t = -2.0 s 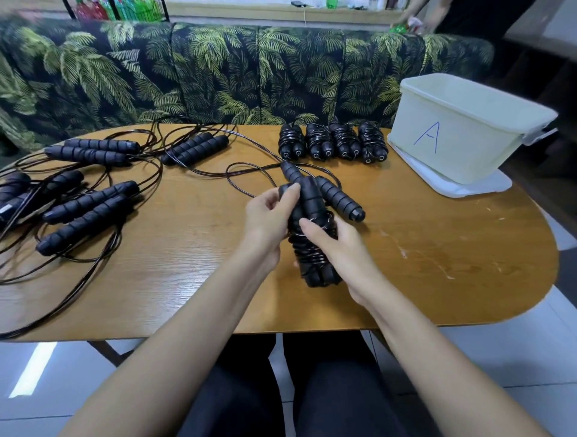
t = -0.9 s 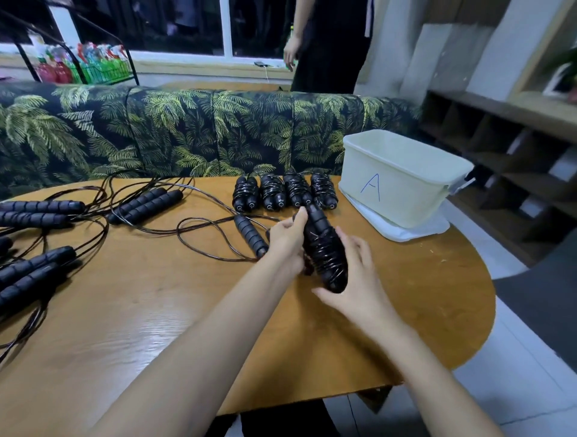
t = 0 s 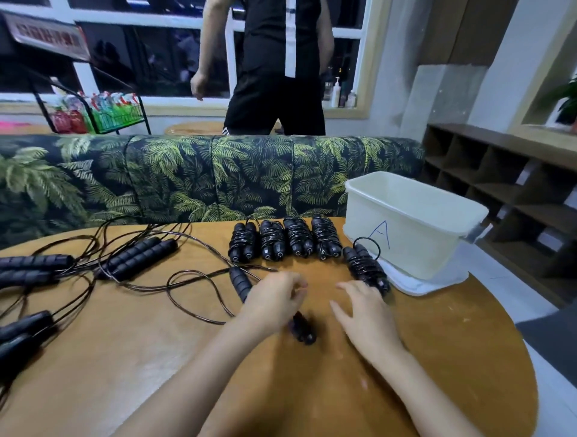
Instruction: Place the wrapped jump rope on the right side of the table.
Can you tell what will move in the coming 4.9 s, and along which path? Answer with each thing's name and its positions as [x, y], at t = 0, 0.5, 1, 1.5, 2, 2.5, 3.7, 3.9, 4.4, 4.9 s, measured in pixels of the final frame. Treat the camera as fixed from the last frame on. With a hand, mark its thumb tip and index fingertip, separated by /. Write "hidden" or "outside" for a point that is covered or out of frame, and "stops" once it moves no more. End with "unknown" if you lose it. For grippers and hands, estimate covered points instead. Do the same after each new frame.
black jump rope with foam handles: [252, 293] [245, 309] [208, 385] [155, 409] [126, 396] [94, 365] [110, 378] [97, 346] [163, 368] [184, 342]
left hand: [300, 285]/[303, 283] [244, 303]/[220, 291] [209, 426]/[213, 370] [197, 397]/[185, 385] [117, 430]/[126, 372] [102, 399]/[103, 334] [127, 406]/[116, 342] [111, 350]/[102, 344] [166, 393]/[169, 374] [209, 351]/[166, 330]
right hand: [329, 298]/[335, 277] [269, 329]/[274, 310] [216, 390]/[232, 358] outside/[182, 391] [158, 398]/[132, 347] [124, 381]/[132, 306] [178, 363]/[189, 364] [201, 333]/[195, 362] [207, 352]/[213, 384] [247, 333]/[244, 355]

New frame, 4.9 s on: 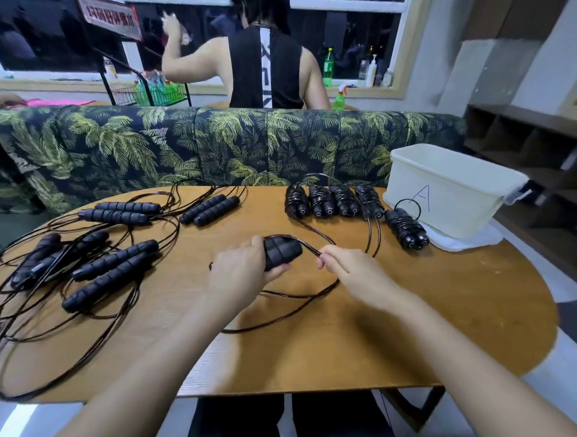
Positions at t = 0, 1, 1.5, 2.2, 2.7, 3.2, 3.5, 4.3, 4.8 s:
black jump rope with foam handles: [278, 253] [310, 297] [285, 243] [301, 296] [295, 264] [305, 262] [313, 259] [319, 275] [301, 276]
left hand: [291, 265]/[257, 251] [312, 326]/[306, 277] [297, 255]/[268, 246] [286, 293]/[293, 273] [292, 277]/[280, 260] [306, 286]/[300, 275] [313, 287]/[310, 255] [302, 290]/[307, 273] [296, 295]/[279, 254]
right hand: [322, 253]/[319, 269] [313, 269]/[321, 280] [305, 273]/[302, 290] [305, 259]/[314, 269] [304, 261]/[305, 280] [319, 272]/[322, 226] [327, 265]/[331, 238] [314, 293]/[310, 301] [313, 250]/[324, 255]

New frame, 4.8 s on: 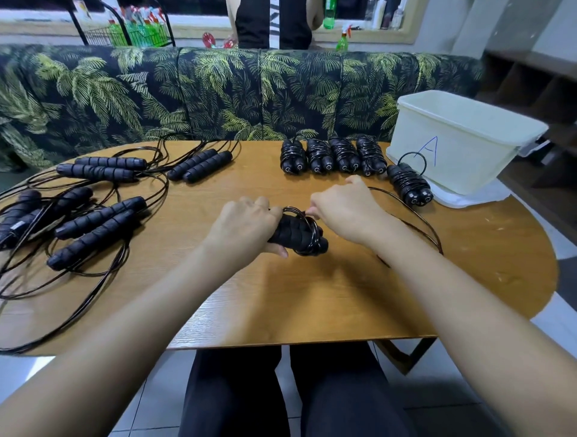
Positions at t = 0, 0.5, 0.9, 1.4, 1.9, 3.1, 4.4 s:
black jump rope with foam handles: [297, 232] [290, 201] [309, 217] [297, 239] [294, 218] [299, 204] [302, 250]
left hand: [292, 251]/[273, 209] [292, 224]/[252, 196] [306, 244]/[285, 205] [289, 275]/[262, 238] [302, 245]/[264, 218] [300, 220]/[256, 153] [293, 205]/[278, 210]
right hand: [309, 205]/[321, 211] [312, 235]/[310, 248] [319, 231]/[319, 237] [293, 202]/[311, 212] [315, 221]/[317, 230] [298, 224]/[306, 174] [313, 262]/[305, 222]

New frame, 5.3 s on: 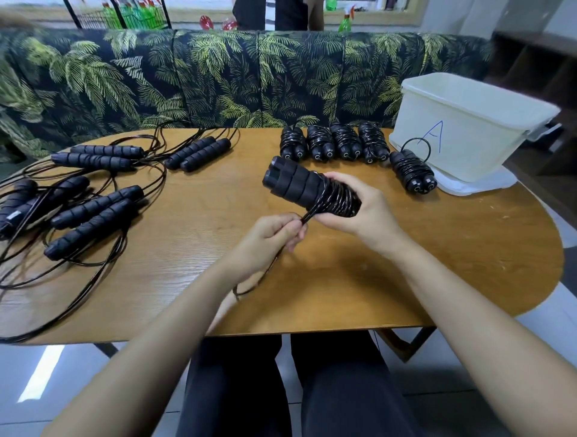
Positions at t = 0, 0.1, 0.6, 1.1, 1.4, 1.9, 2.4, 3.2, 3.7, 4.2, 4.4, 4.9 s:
black jump rope with foam handles: [316, 189] [318, 192] [300, 250] [316, 188] [317, 192] [319, 222] [314, 224] [308, 234] [305, 232] [306, 224] [300, 226] [311, 235]
left hand: [300, 223]/[303, 241] [294, 228]/[296, 243] [298, 217]/[287, 212] [298, 189]/[303, 186] [287, 184]/[291, 190] [294, 199]/[296, 205] [274, 208]/[284, 182] [275, 213]/[280, 207] [282, 200]/[287, 218] [281, 188]/[292, 201] [283, 183]/[289, 198] [295, 173]/[310, 197]
right hand: [314, 216]/[322, 176] [320, 225]/[321, 181] [311, 268]/[299, 225] [307, 210]/[333, 181] [307, 218]/[328, 190] [309, 241]/[316, 192] [310, 250]/[319, 205] [311, 261]/[313, 214] [317, 256]/[309, 212] [309, 253]/[314, 201] [299, 252]/[310, 200] [299, 254]/[321, 200]

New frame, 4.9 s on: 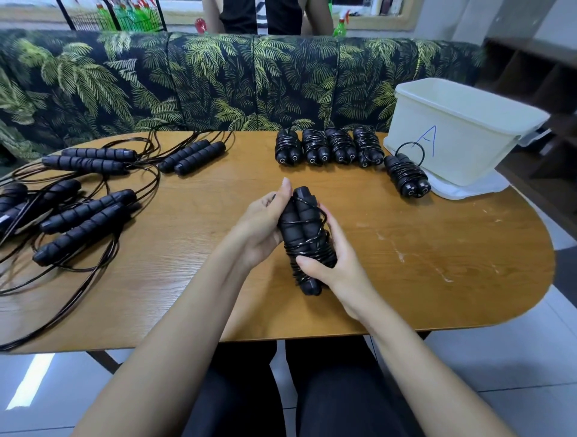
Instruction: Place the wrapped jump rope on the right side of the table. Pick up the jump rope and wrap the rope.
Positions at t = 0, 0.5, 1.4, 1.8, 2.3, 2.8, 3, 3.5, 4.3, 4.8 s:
black jump rope with foam handles: [307, 240] [345, 227] [375, 180] [381, 176] stops
black jump rope with foam handles: [85, 224] [85, 224] [85, 224] [85, 224] [85, 224] [87, 224] [111, 227] [135, 226] [311, 223] [345, 225]
left hand: [290, 178]/[305, 201] [332, 211]/[335, 215] [395, 185]/[367, 166] [351, 203]/[342, 188] [116, 233]/[112, 219] [80, 207]/[80, 215] [104, 221]/[95, 209] [153, 230]/[153, 229] [222, 213]/[226, 206] [255, 210]/[249, 210]
right hand: [293, 260]/[316, 205] [333, 233]/[367, 199] [404, 187]/[411, 167] [365, 195]/[357, 181] [154, 243]/[148, 236] [109, 223]/[95, 207] [137, 227]/[109, 219] [166, 209]/[147, 200] [314, 239]/[295, 204] [278, 211]/[281, 217]

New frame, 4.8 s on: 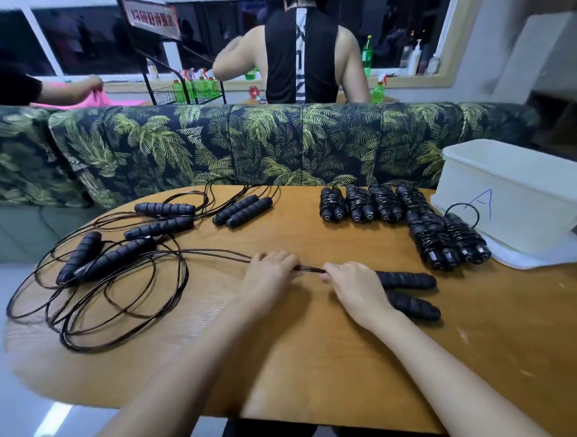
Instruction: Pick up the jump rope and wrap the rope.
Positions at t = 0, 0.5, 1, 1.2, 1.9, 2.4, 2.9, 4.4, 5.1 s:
black jump rope with foam handles: [397, 294] [393, 296] [374, 295] [371, 293] [386, 296] [408, 301] [411, 296] [353, 335] [342, 341]
left hand: [302, 270]/[295, 269] [251, 264]/[251, 263] [212, 263]/[222, 253] [232, 283]/[246, 270] [143, 207]/[142, 221] [303, 188]/[319, 198] [248, 260]/[255, 256] [349, 309]/[335, 299] [334, 319]/[304, 314]
right hand: [324, 273]/[328, 279] [272, 259]/[279, 264] [241, 221]/[230, 252] [206, 247]/[205, 266] [272, 208]/[273, 222] [294, 228]/[290, 231] [330, 245]/[331, 254] [352, 301]/[332, 311] [350, 322]/[362, 295]

